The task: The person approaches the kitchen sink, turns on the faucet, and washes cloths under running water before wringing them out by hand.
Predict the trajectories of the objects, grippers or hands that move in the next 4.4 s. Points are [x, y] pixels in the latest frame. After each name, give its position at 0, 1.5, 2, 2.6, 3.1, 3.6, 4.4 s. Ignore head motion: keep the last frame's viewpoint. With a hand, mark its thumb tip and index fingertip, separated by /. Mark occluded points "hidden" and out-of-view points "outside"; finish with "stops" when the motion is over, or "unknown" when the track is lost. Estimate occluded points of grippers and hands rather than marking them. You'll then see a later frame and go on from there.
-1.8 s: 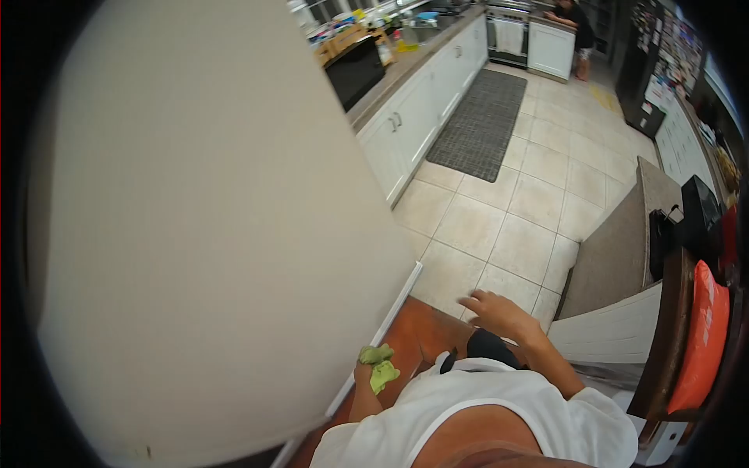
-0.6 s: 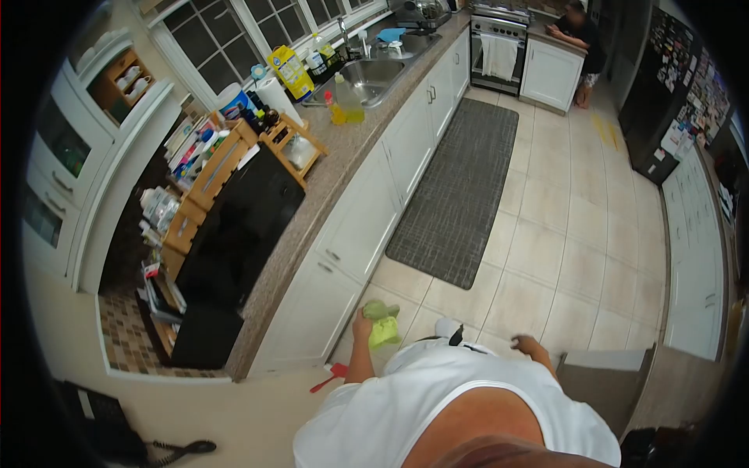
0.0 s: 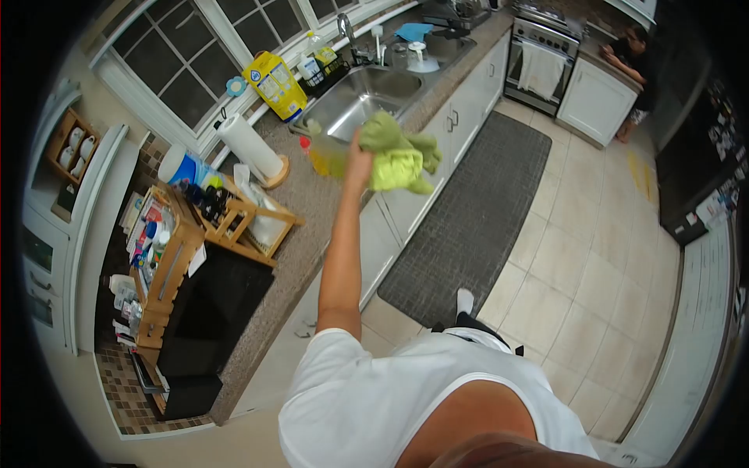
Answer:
olive green cloth: [396, 138] [364, 103] stops
bright lime green cloth: [398, 170] [387, 114] stops
translucent bottle of yellow-green liquid: [328, 151] [327, 153] [306, 150] [294, 150] stops
yellow bottle with red cap: [315, 157] [315, 157] [301, 149] [290, 151] stops
left hand: [375, 139]/[368, 123] [348, 140]/[325, 154] [322, 139]/[304, 151] [313, 142]/[295, 157] [331, 138]/[315, 152] [347, 81]/[348, 86] [358, 49]/[362, 56]
right hand: [523, 376]/[526, 372] [365, 36]/[371, 30] [363, 47]/[361, 45] [365, 55]/[358, 46] [362, 48]/[363, 47] [355, 70]/[352, 72] [381, 102]/[381, 98]

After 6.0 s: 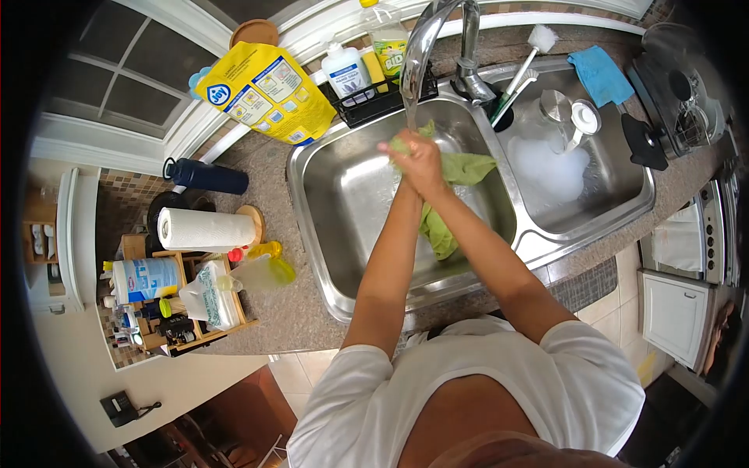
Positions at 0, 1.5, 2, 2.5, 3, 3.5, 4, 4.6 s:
olive green cloth: [442, 161] [439, 157] [425, 160] [407, 154] [422, 128] [427, 166] [424, 137] [416, 147]
left hand: [403, 132]/[407, 131] [401, 123]/[418, 119] [418, 128]/[425, 133] [390, 137]/[374, 127] [411, 128]/[426, 130] [423, 137]/[421, 135] [408, 115]/[402, 103] [391, 124]/[388, 119]
right hand: [392, 141]/[402, 144] [384, 141]/[393, 137] [431, 123]/[435, 122] [432, 165]/[434, 154] [406, 126]/[415, 130] [423, 129]/[428, 126] [429, 161]/[434, 129] [442, 177]/[437, 147]

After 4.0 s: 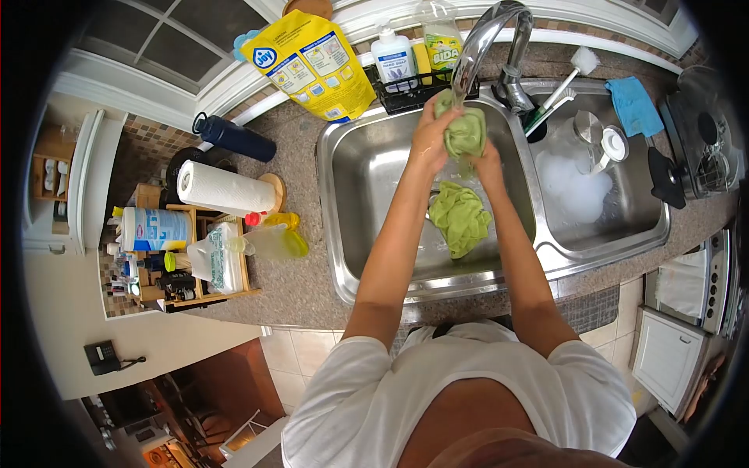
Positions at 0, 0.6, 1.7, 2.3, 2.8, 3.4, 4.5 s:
olive green cloth: [463, 132] [453, 141] [454, 136] [452, 134] [463, 148] hidden [461, 156]
left hand: [453, 108]/[447, 97] [433, 115]/[430, 110] [442, 118]/[445, 110] [432, 118]/[443, 114] [483, 163]/[492, 168] [468, 171]/[472, 174] [457, 136]/[457, 120]
right hand: [463, 158]/[473, 127] [474, 174]/[473, 145] [467, 116]/[465, 112] [448, 126]/[451, 118] [437, 192]/[435, 190] [417, 194]/[411, 187] [434, 118]/[423, 111]

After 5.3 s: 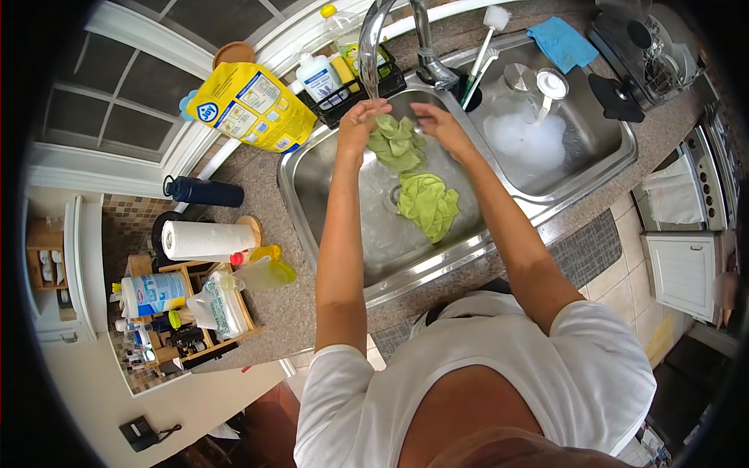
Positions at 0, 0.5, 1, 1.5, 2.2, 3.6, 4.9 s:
olive green cloth: [396, 143] [389, 145] [374, 148] [381, 152] [388, 148] [395, 151] [389, 149]
left hand: [378, 121]/[383, 101] [367, 118]/[366, 102] [362, 122]/[360, 106] [364, 120]/[345, 97] [369, 105]/[370, 98] [376, 126]/[374, 128] [348, 146]/[336, 142]
right hand: [415, 129]/[410, 109] [397, 126]/[398, 118] [404, 134]/[403, 127] [399, 141]/[400, 138] [391, 133]/[393, 132] [406, 131]/[409, 126] [407, 111]/[410, 105]

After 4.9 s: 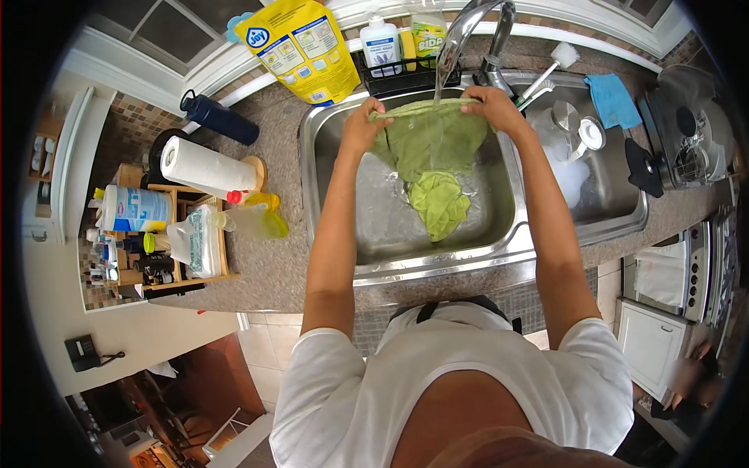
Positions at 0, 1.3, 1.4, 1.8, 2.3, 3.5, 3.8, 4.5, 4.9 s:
olive green cloth: [431, 137] [446, 123] [446, 121] [443, 145] [453, 145] [440, 122] [444, 122] [425, 116] [438, 125]
left hand: [390, 120]/[380, 112] [434, 122]/[436, 93] [441, 116]/[446, 89] [429, 104]/[426, 105] [426, 119]/[445, 114] [448, 98]/[441, 94] [446, 94]/[447, 84] [437, 99]/[446, 95] [434, 116]/[432, 111]
right hand: [463, 108]/[466, 103] [484, 136]/[479, 129] [479, 115]/[468, 111] [452, 129]/[434, 130] [470, 124]/[431, 113] [431, 139]/[449, 121] [467, 119]/[438, 125] [406, 98]/[417, 98] [453, 88]/[446, 86]

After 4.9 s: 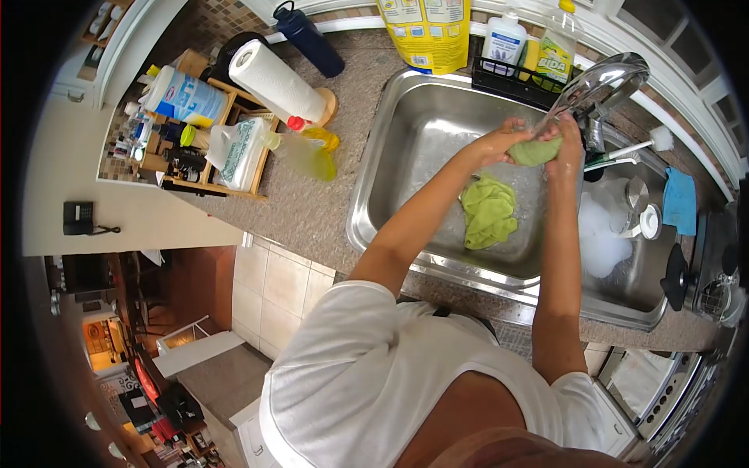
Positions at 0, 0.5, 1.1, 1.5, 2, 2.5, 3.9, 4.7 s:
olive green cloth: [535, 150] [534, 146] [511, 173] hidden hidden hidden [315, 231] [315, 231]
bright lime green cloth: [488, 212] [488, 212] [488, 212] [488, 212] [488, 212] [488, 212] [487, 193] [540, 143]
left hand: [532, 137]/[529, 130] [550, 142]/[546, 134] [515, 154]/[523, 152] [521, 216]/[519, 222] [506, 223]/[502, 224] [487, 214]/[482, 215] [329, 194]/[322, 182] [534, 124]/[536, 119]
right hand: [560, 120]/[554, 115] [541, 136]/[533, 124] [512, 143]/[507, 149] [446, 225]/[449, 223] [440, 224]/[433, 213] [413, 228]/[420, 224] [500, 183]/[500, 174] [569, 155]/[552, 140]

